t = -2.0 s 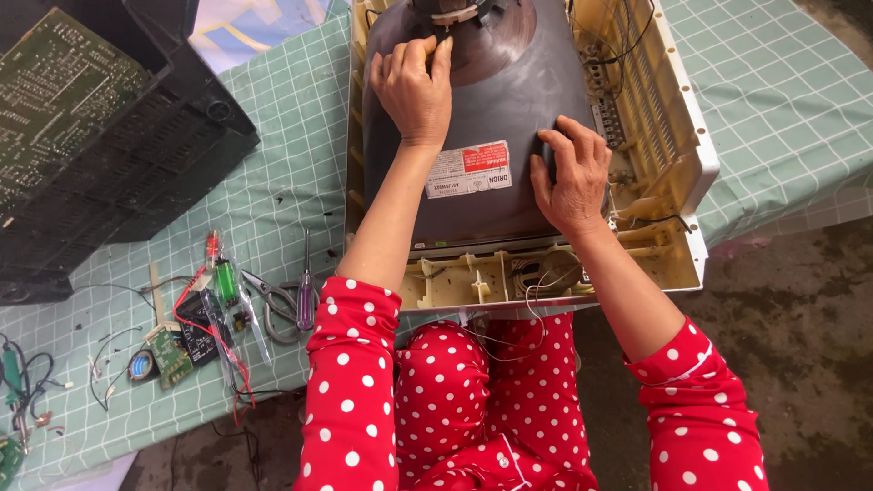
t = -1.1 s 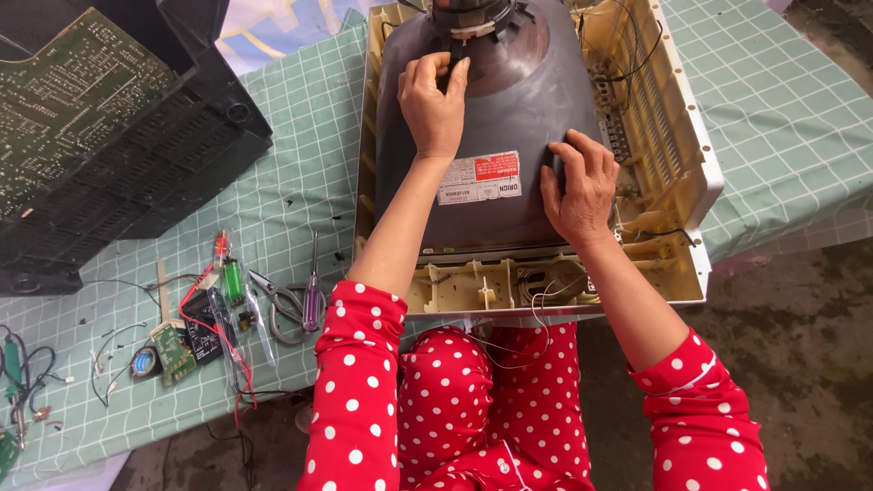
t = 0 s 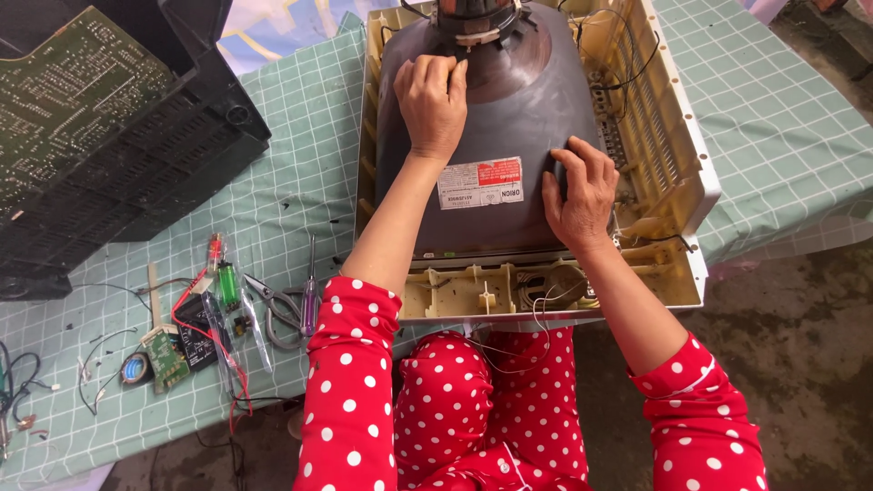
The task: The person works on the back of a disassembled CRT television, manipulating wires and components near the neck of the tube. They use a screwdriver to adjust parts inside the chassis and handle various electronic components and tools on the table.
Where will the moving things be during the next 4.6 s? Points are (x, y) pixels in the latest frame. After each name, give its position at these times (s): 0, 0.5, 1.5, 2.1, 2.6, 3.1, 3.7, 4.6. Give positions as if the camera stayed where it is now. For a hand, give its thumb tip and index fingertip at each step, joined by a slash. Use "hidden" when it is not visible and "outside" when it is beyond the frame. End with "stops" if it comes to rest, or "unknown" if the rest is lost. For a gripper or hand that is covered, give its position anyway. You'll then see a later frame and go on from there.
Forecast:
left hand: (461, 62)/(455, 71) (449, 95)/(437, 74) (455, 135)/(437, 110) (455, 139)/(433, 114) (453, 141)/(431, 115) (451, 141)/(431, 116) (455, 142)/(434, 117) (411, 68)/(413, 63)
right hand: (550, 171)/(556, 153) (548, 159)/(557, 144) (455, 56)/(483, 69) (459, 49)/(487, 64) (461, 51)/(486, 65) (461, 54)/(500, 72) (517, 185)/(524, 161) (584, 227)/(602, 199)

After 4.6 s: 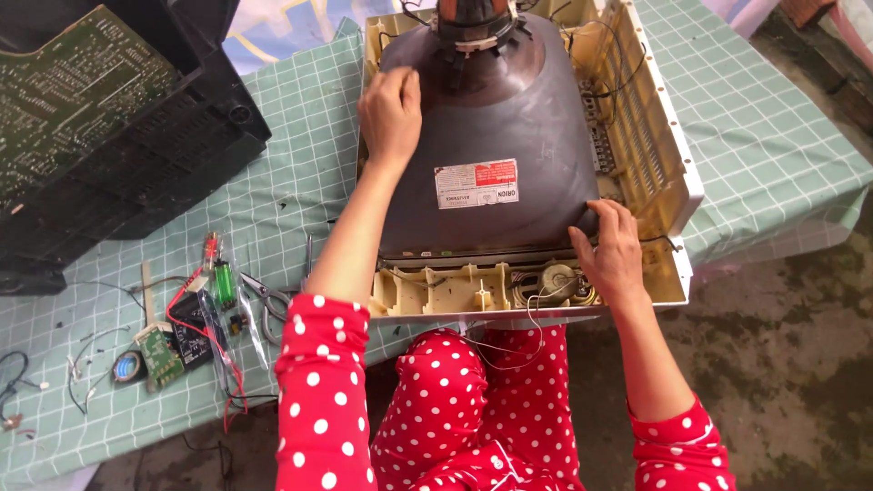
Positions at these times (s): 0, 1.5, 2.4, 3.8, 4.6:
left hand: (411, 76)/(413, 72) (436, 28)/(446, 30) (440, 38)/(453, 23) (414, 106)/(420, 77) (413, 320)/(414, 296)

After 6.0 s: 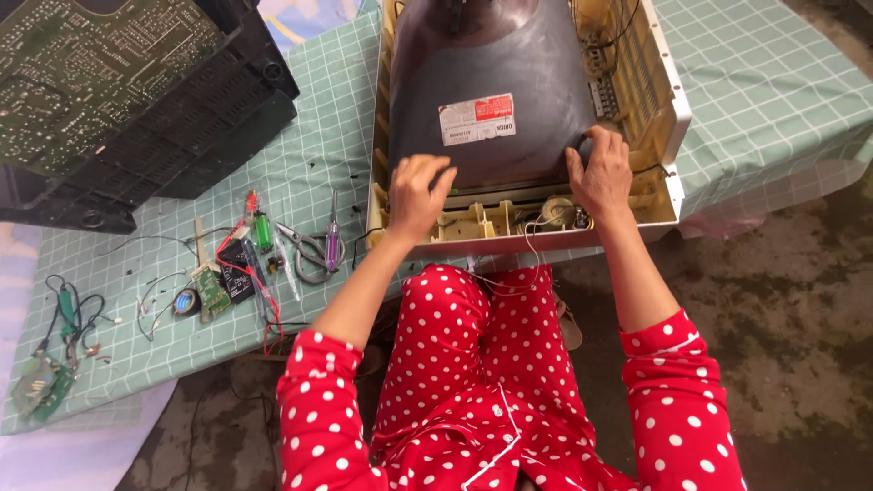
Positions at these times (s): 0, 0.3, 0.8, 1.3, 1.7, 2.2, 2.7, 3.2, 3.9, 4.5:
left hand: (454, 171)/(448, 163) (451, 46)/(443, 37) (457, 24)/(449, 31) (457, 26)/(452, 36) (458, 24)/(454, 34) (460, 18)/(451, 26) (460, 16)/(451, 27) (471, 44)/(428, 18) stops
right hand: (570, 152)/(589, 134) (571, 151)/(589, 134) (572, 154)/(588, 136) (570, 158)/(587, 137) (569, 159)/(588, 136) (569, 160)/(588, 137) (568, 161)/(587, 137) (564, 150)/(575, 133) outside outside

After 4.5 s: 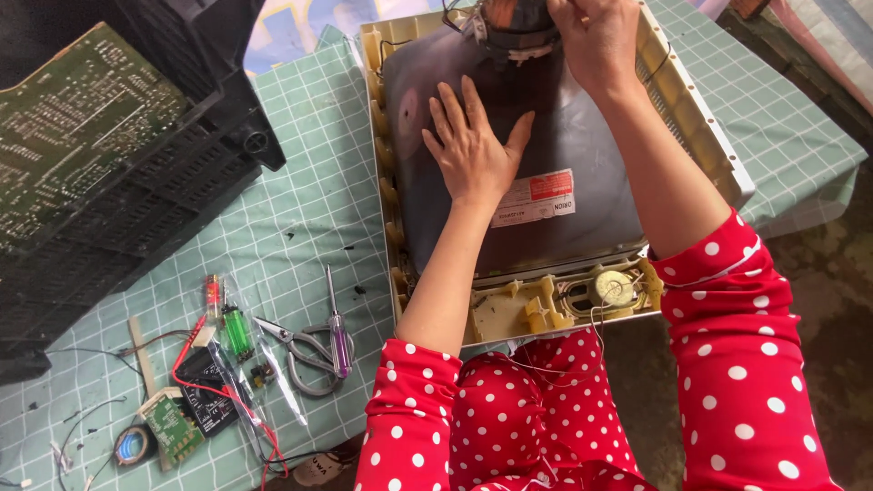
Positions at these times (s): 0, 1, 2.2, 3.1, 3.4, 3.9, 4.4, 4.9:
right hand: outside/(589, 24) (719, 78)/(614, 72) outside outside outside outside outside (552, 7)/outside

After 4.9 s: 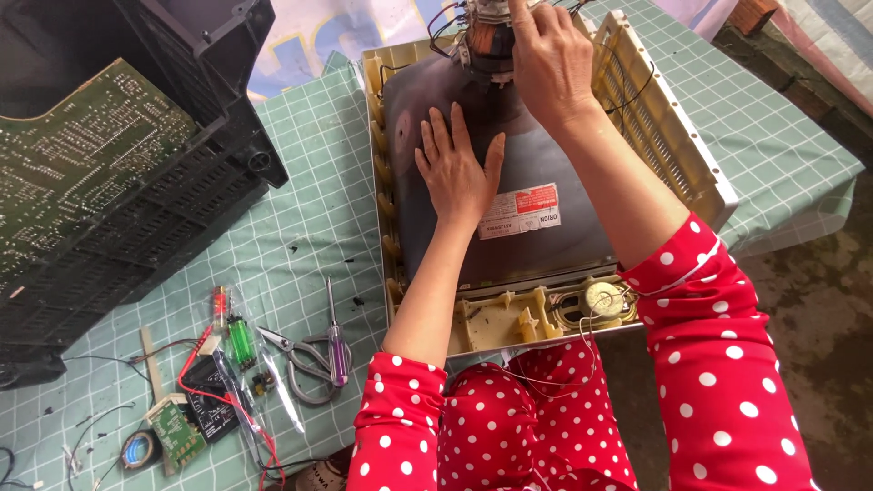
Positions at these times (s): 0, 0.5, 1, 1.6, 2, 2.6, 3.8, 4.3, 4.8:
small dark screw: hidden hidden hidden (495, 82) (530, 155) (531, 174) (534, 181) (531, 179) (520, 181)
left hand: (499, 138)/(454, 107) (499, 138)/(453, 107) (497, 139)/(452, 108) (499, 142)/(451, 109) (502, 151)/(489, 128) (534, 182)/(533, 168) (533, 183)/(532, 184) (522, 181)/(529, 182) (512, 186)/(513, 179)
right hand: (525, 35)/outside (519, 24)/outside outside (506, 79)/(501, 82) (541, 157)/(533, 156) (532, 175)/(527, 177) (534, 184)/(537, 180) (540, 179)/(540, 178) (528, 185)/(530, 181)

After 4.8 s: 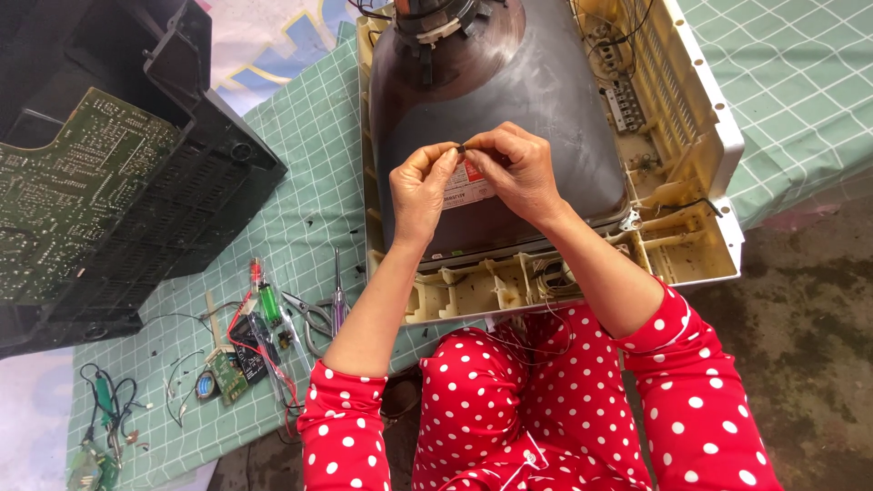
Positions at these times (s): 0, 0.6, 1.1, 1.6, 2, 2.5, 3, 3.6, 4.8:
purple-handled screwdriver: (338, 297) (338, 297) (338, 297) (338, 297) (345, 292) (304, 288) (345, 339) (342, 340) (372, 233)
small dark screw: (460, 147) (453, 160) (277, 269) hidden hidden hidden (273, 370) (273, 365) hidden
left hand: (453, 153)/(457, 146) (447, 164)/(450, 164) (272, 275)/(276, 281) (283, 350)/(286, 350) (288, 363)/(291, 359) (262, 370)/(266, 368) (264, 375)/(271, 369) (270, 369)/(272, 367) (340, 254)/(352, 224)
right hand: (467, 151)/(467, 147) (466, 152)/(465, 146) (470, 150)/(471, 156) (323, 304)/(323, 299) (350, 323)/(350, 329) (301, 299)/(299, 274) (356, 351)/(367, 316) (356, 361)/(370, 322) (415, 276)/(407, 270)

